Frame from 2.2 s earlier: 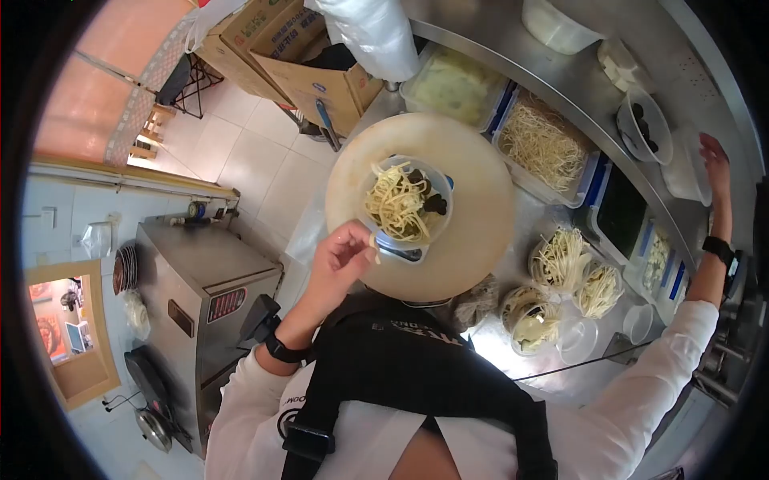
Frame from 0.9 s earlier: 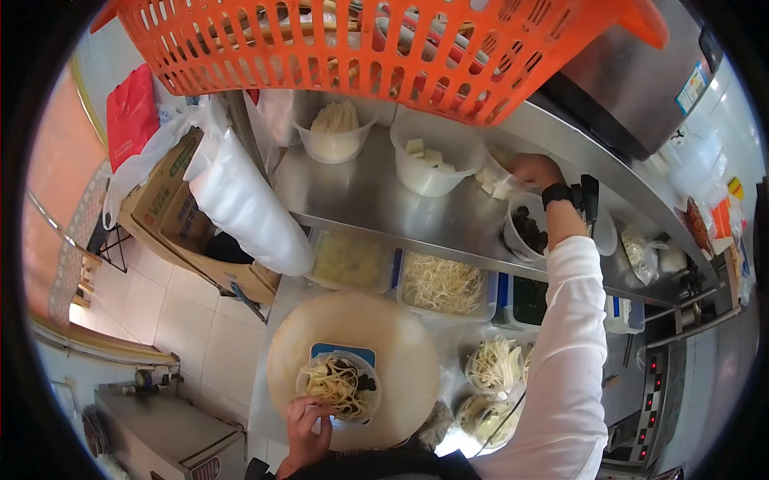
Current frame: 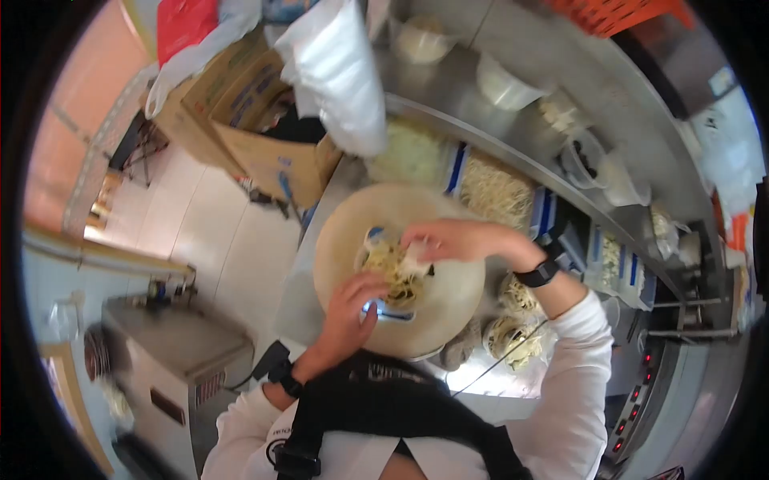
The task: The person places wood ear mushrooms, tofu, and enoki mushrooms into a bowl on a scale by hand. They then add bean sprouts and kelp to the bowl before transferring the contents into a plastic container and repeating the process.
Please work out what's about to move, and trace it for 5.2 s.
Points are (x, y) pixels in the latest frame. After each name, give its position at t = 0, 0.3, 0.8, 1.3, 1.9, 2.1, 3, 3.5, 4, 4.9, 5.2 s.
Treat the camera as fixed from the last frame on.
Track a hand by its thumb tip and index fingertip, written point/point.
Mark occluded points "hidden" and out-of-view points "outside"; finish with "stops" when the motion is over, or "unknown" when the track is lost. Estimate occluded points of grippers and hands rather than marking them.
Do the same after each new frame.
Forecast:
clear plastic tub of enoki mushrooms: (423, 38) (423, 38) (423, 38) (423, 38) (423, 38) (423, 38) (423, 38) (423, 38) (423, 38) (412, 139) (315, 252)
square white tofu slice: (416, 260) (397, 275) (397, 275) (397, 275) (397, 275) (397, 275) hidden hidden hidden hidden hidden
white vegetable chunks: hidden hidden hidden hidden hidden (501, 87) (400, 276) (400, 268) (403, 261) (380, 256) (380, 256)
left hand: (370, 306)/(383, 292) (354, 307)/(369, 296) (297, 288)/(305, 281) (300, 289)/(310, 284) (303, 288)/(314, 284) (302, 288)/(313, 284) (387, 288)/(388, 260) (390, 281)/(389, 267) (386, 272)/(390, 254) (328, 217)/(328, 182) (271, 289)/(276, 248)
right hand: (430, 248)/(417, 235) (506, 72)/(500, 70) (498, 78)/(493, 67) (496, 73)/(499, 71) (492, 79)/(488, 72) (491, 78)/(489, 72) (401, 288)/(412, 271) (420, 274)/(423, 262) (556, 85)/(557, 72) (428, 176)/(420, 165) (347, 307)/(334, 291)

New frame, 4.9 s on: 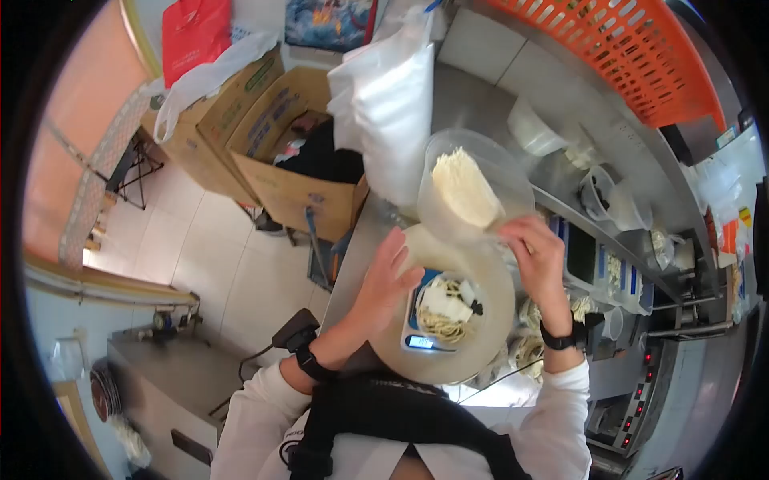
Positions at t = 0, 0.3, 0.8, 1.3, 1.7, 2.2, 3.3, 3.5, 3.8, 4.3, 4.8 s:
clear plastic tub of enoki mushrooms: (473, 192) (387, 301) (336, 382) (357, 389) (367, 376) (364, 378) (372, 367) (363, 365) (350, 362) (354, 356) (331, 353)
small bunch of enoki mushrooms: hidden hidden hidden hidden hidden hidden (455, 366) (480, 307) (450, 302) (454, 315) (454, 315)
left hand: (416, 275)/(399, 235) (362, 349)/(348, 302) (336, 427)/(287, 390) (355, 429)/(307, 389) (363, 419)/(314, 371) (363, 418)/(312, 373) (353, 408)/(331, 370) (344, 407)/(328, 365) (340, 405)/(312, 360) (344, 405)/(316, 355) (324, 403)/(301, 356)
right hand: (508, 238)/(504, 228) (447, 358)/(438, 347) (359, 381)/(355, 369) (370, 399)/(366, 384) (373, 383)/(372, 371) (370, 382)/(364, 368) (453, 376)/(435, 370) (475, 327)/(467, 314) (465, 321)/(470, 299) (431, 372)/(435, 357) (485, 331)/(487, 327)

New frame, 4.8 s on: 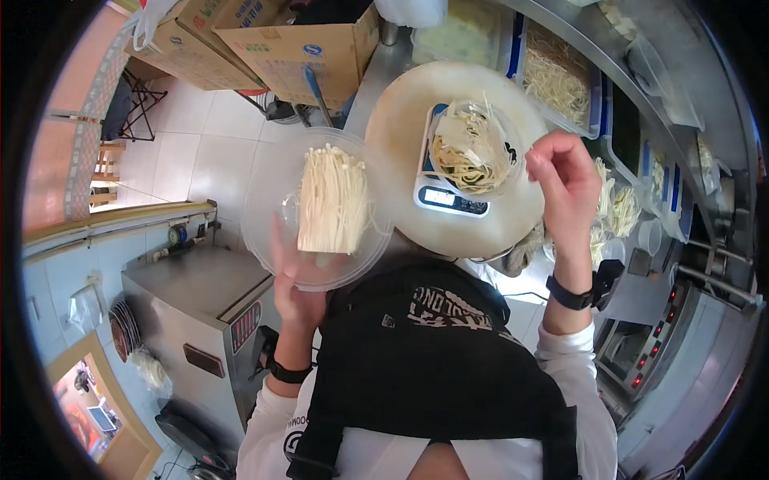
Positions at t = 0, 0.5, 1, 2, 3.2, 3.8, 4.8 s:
clear plastic tub of enoki mushrooms: (318, 209) (314, 206) (334, 201) (333, 191) (431, 163) (284, 217) (272, 218)
left hand: (291, 268)/(278, 213) (286, 266)/(275, 212) (301, 261)/(291, 199) (306, 250)/(322, 202) (467, 219)/(429, 194) (277, 306)/(265, 229) (253, 301)/(255, 236)
right hand: (523, 162)/(525, 155) (482, 151)/(481, 136) (540, 153)/(536, 140) (648, 214)/(649, 210) (663, 193)/(668, 193) (559, 192)/(571, 163) (549, 161)/(546, 140)

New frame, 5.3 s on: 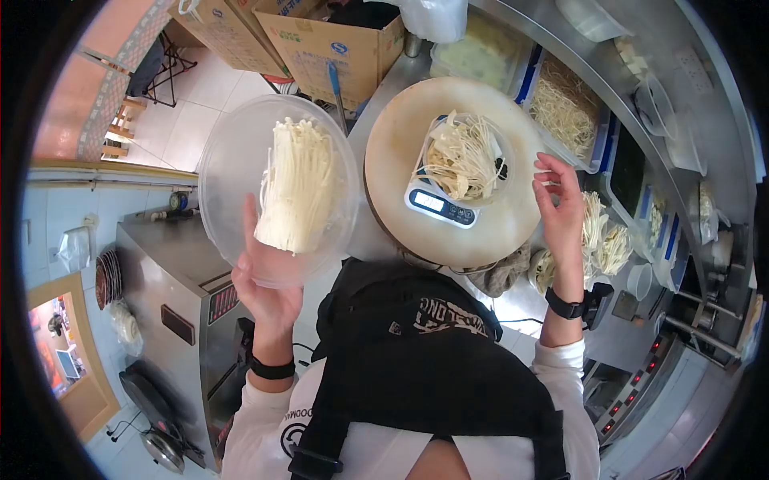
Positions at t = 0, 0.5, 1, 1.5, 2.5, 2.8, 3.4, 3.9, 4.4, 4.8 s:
clear plastic bowl of noodles and vegetables: (465, 158) (465, 158) (465, 158) (465, 158) (534, 320) (558, 346) (566, 302) (574, 298) (566, 280) (577, 284)
clear plastic tub of enoki mushrooms: (279, 190) (426, 138) outside outside stops
small bunch of enoki mushrooms: (470, 151) (470, 151) (470, 151) (470, 151) (543, 320) (566, 343) (570, 300) (570, 289) (570, 276) (581, 283)
empty clear plastic bowl: (594, 295) (594, 295) (594, 295) (594, 295) (594, 295) (594, 295) (609, 309) (620, 313) stops
left hand: (239, 254)/(255, 200) (364, 181)/(361, 117) (369, 166)/(380, 148) (370, 212)/(386, 194) (522, 340)/(524, 315) (555, 363)/(558, 339) (571, 322)/(565, 298) (581, 325)/(596, 302) (556, 287)/(553, 267) (549, 279)/(540, 268)
right hand: (537, 181)/(540, 166) (510, 171)/(503, 113) (565, 4)/outside (508, 102)/(505, 103) (589, 327)/(587, 325) (611, 323)/(611, 320) (617, 319)/(622, 316) (590, 312)/(596, 302) (586, 291)/(591, 282) (606, 299)/(610, 294)

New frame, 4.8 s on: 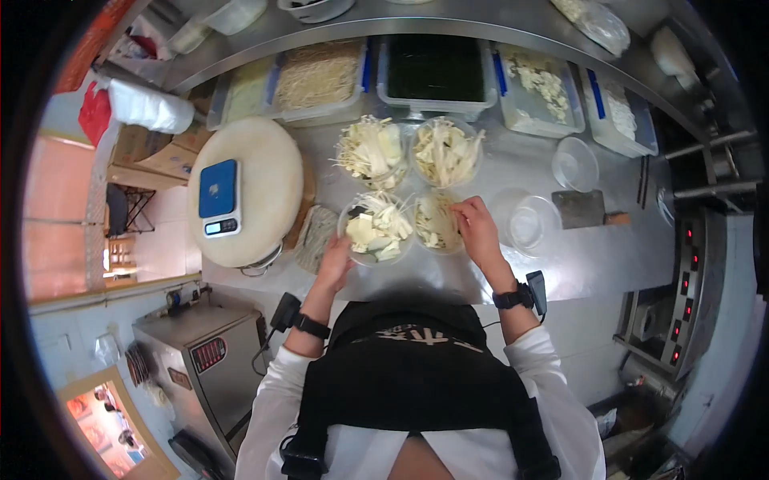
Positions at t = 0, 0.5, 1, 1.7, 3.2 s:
empty clear plastic bowl: (533, 224) (537, 216) (517, 223) (192, 202) (194, 194)
left hand: (348, 236)/(349, 229) (338, 278)/(335, 261) (327, 293)/(329, 281) (186, 276)/(187, 270) (196, 250)/(202, 254)
right hand: (459, 218)/(458, 209) (521, 242)/(524, 235) (542, 228)/(542, 224) (199, 225)/(191, 222) (185, 122)/(193, 115)

